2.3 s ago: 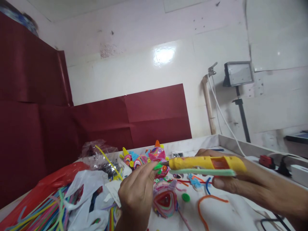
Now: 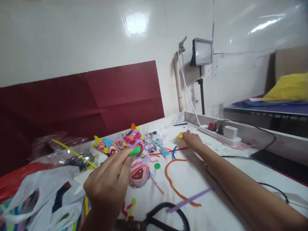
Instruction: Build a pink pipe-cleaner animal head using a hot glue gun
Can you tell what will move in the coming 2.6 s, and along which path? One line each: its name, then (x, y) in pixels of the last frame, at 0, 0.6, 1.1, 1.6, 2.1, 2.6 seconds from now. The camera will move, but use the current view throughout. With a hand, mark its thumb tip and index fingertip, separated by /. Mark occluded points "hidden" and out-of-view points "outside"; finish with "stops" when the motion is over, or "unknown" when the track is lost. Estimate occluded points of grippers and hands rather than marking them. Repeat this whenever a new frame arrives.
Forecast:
small green disc: (135, 151) (137, 154) (137, 155) (140, 154) (144, 157) (142, 156)
left hand: (129, 152)/(132, 150) (129, 157)/(134, 152) (133, 155)/(138, 152) (138, 157)/(141, 154) (140, 156)/(145, 158) (139, 152)/(141, 158)

